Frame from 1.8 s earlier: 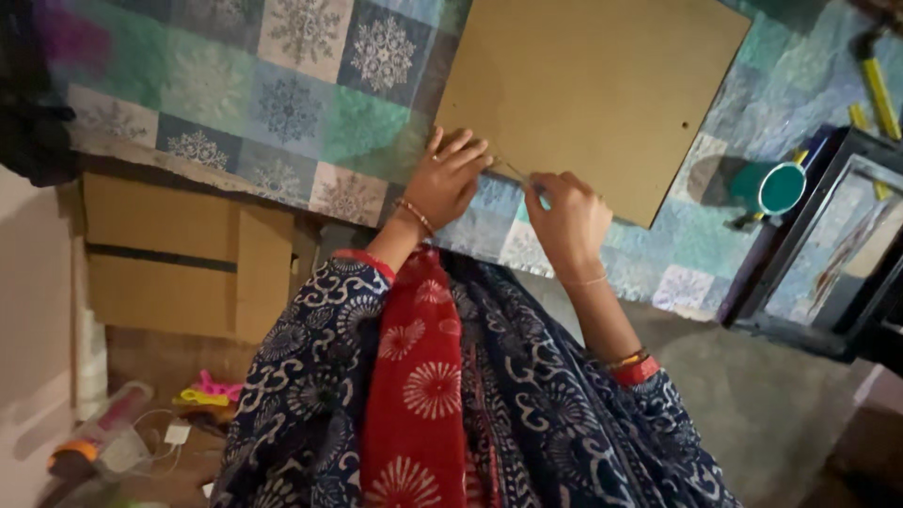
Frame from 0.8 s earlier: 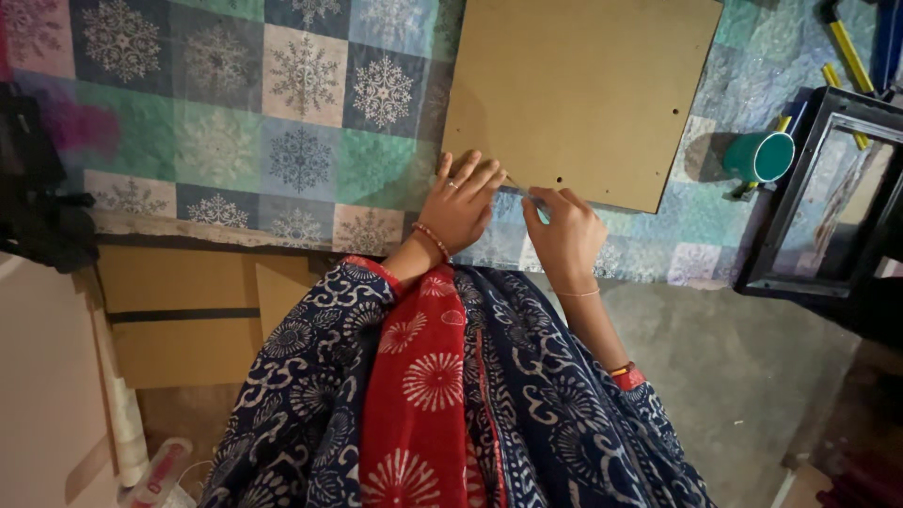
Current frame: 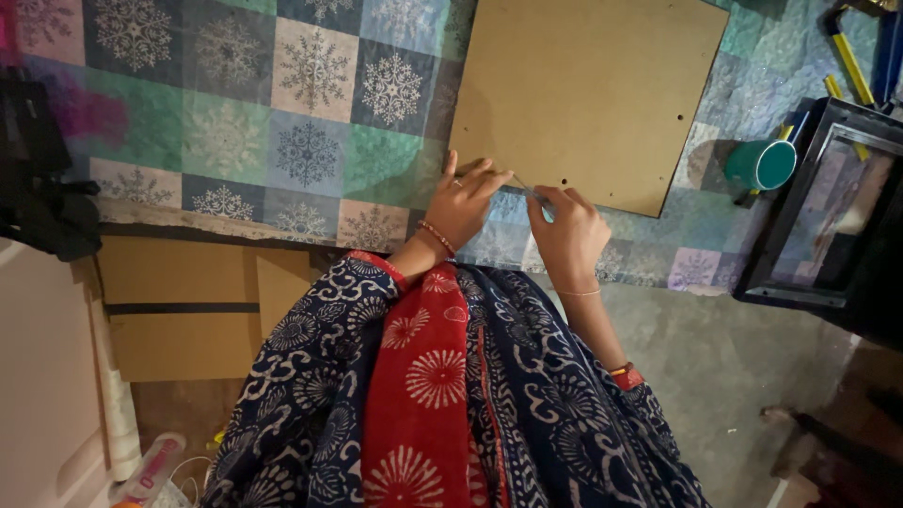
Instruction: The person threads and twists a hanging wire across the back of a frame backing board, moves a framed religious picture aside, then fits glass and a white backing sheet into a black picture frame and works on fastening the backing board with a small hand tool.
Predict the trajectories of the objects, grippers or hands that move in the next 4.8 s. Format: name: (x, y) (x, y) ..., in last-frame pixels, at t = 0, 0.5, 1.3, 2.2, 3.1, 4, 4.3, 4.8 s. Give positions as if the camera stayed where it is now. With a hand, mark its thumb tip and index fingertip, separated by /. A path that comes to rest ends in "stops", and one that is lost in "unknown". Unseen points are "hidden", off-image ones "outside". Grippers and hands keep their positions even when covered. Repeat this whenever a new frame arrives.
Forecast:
small screwdriver: (533, 195) (533, 192) (538, 195) (536, 193) (539, 191) (538, 190) (536, 182) (537, 174)
right hand: (532, 198)/(541, 190) (533, 198)/(541, 190) (536, 198)/(542, 192) (533, 197)/(541, 190) (535, 196)/(543, 187) (534, 193)/(543, 187) (532, 181)/(542, 189) (530, 175)/(547, 180)

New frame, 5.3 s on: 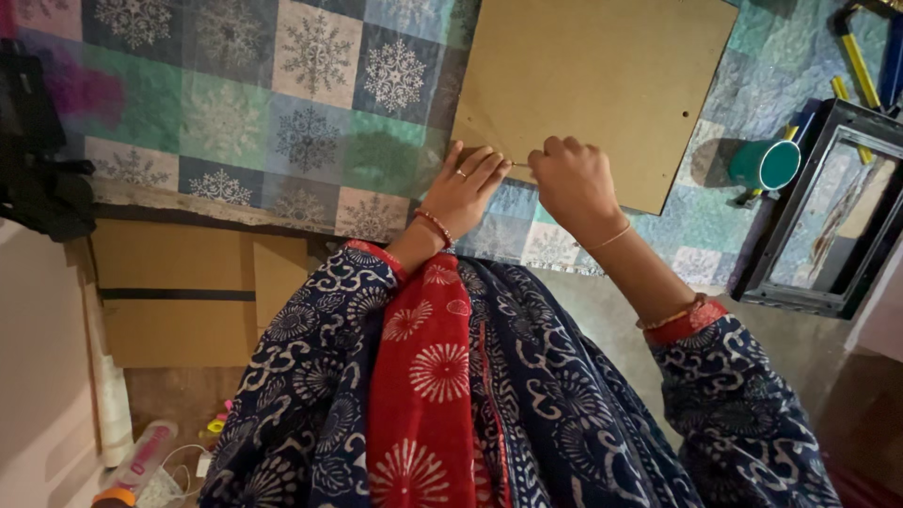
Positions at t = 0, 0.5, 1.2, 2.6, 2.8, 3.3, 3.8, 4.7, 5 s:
small screwdriver: (538, 167) (537, 167) (537, 168) (541, 172) (540, 172) (536, 168) (540, 163) (544, 160) (645, 180)
right hand: (536, 173)/(543, 173) (530, 170)/(554, 182) (537, 172)/(546, 174) (536, 174)/(540, 176) (535, 176)/(542, 177) (532, 173)/(546, 179) (534, 172)/(547, 172) (538, 155)/(559, 166) (633, 175)/(644, 174)

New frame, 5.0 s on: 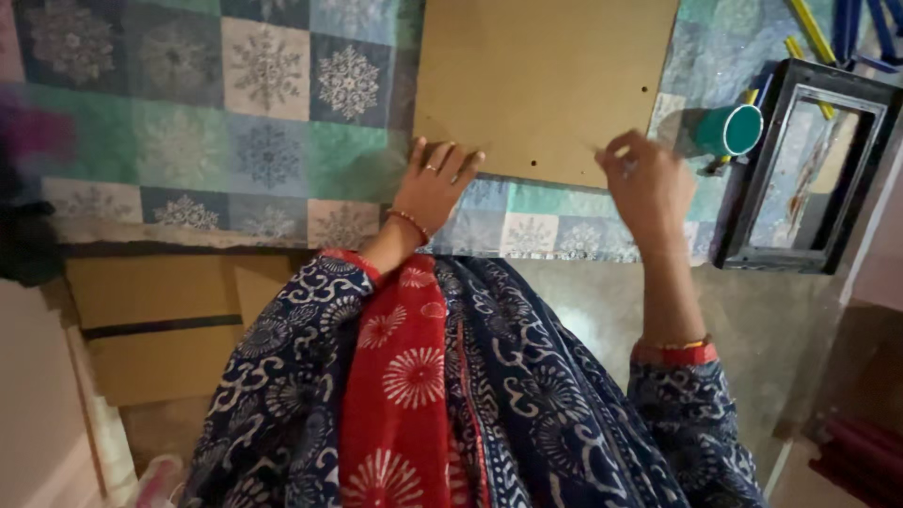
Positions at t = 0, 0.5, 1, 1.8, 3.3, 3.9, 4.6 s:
small screwdriver: (614, 159) (608, 198) (607, 194) (606, 196) (606, 179) (607, 174) (521, 169)
right hand: (601, 156)/(612, 154) (602, 198)/(607, 195) (603, 194)/(604, 188) (602, 198)/(605, 191) (599, 174)/(615, 175) (597, 175)/(610, 176) (524, 172)/(520, 168)

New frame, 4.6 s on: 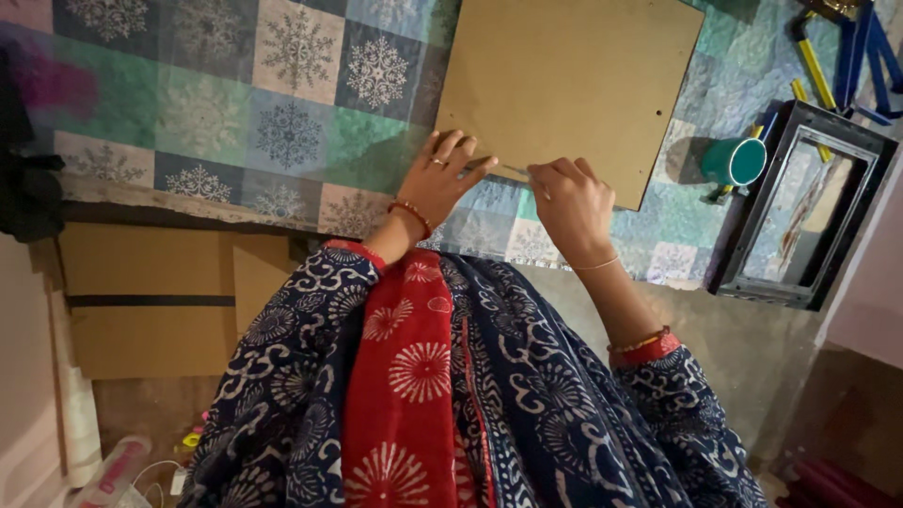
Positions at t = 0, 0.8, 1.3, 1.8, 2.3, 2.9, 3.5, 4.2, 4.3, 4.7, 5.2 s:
small screwdriver: (533, 176) (527, 170) (520, 164) (523, 156) stops
right hand: (535, 180)/(532, 176) (532, 176)/(527, 169) (521, 176)/(516, 172) (532, 163)/(517, 155) (531, 165)/(518, 160) (530, 168)/(519, 161) (527, 167)/(511, 169) (519, 171)/(531, 172) stops

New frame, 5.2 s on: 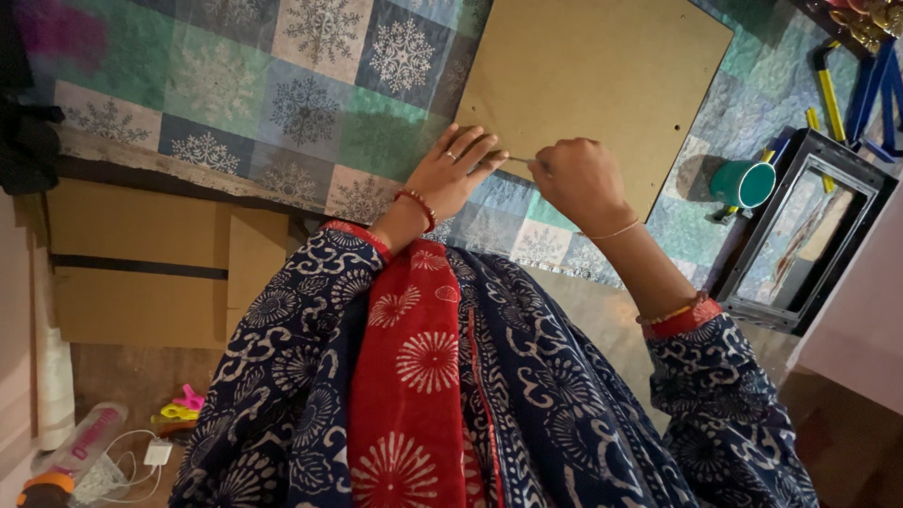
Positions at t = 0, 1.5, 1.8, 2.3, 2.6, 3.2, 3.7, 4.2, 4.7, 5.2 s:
right hand: (531, 166)/(546, 174) (534, 169)/(545, 165) (537, 171)/(545, 168) (533, 168)/(533, 162) (529, 166)/(544, 164) (555, 160)/(559, 157) (545, 174)/(540, 169) (544, 170)/(538, 162) (542, 168)/(534, 162) (537, 162)/(538, 162)

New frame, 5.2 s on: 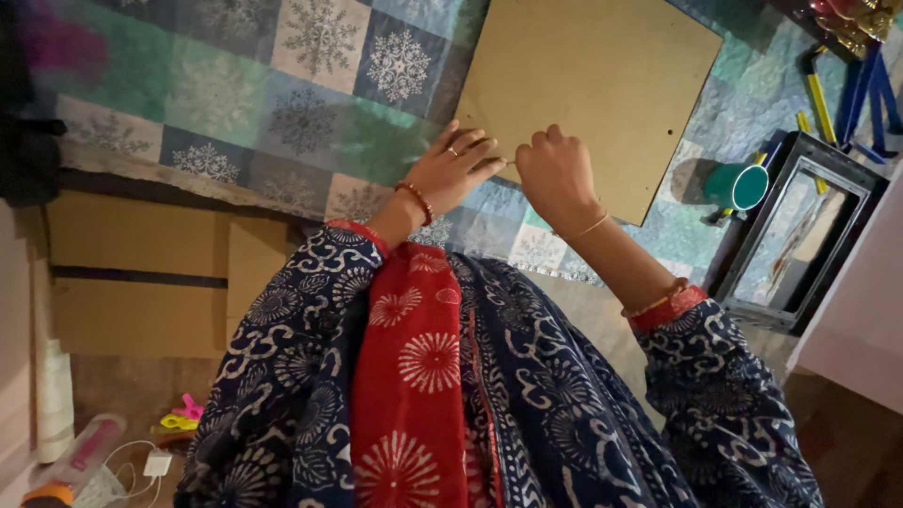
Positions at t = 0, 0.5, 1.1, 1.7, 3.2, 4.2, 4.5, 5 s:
picture frame with brown backing board: (586, 87) (586, 87) (586, 87) (586, 87) (586, 87) (556, 96) (554, 97) (607, 89)
small screwdriver: (531, 164) (539, 175) (539, 176) (535, 173) (535, 166) hidden hidden (628, 249)
left hand: (477, 173)/(501, 160) (480, 172)/(500, 162) (478, 172)/(502, 160) (476, 172)/(501, 161) (477, 174)/(500, 157) (435, 113)/(419, 88) (447, 107)/(426, 98) (436, 123)/(414, 63)
right hand: (533, 167)/(535, 168) (542, 180)/(539, 171) (539, 182)/(541, 177) (534, 183)/(541, 185) (529, 156)/(549, 167) (619, 192)/(632, 184) (634, 175)/(617, 166) (659, 205)/(653, 184)

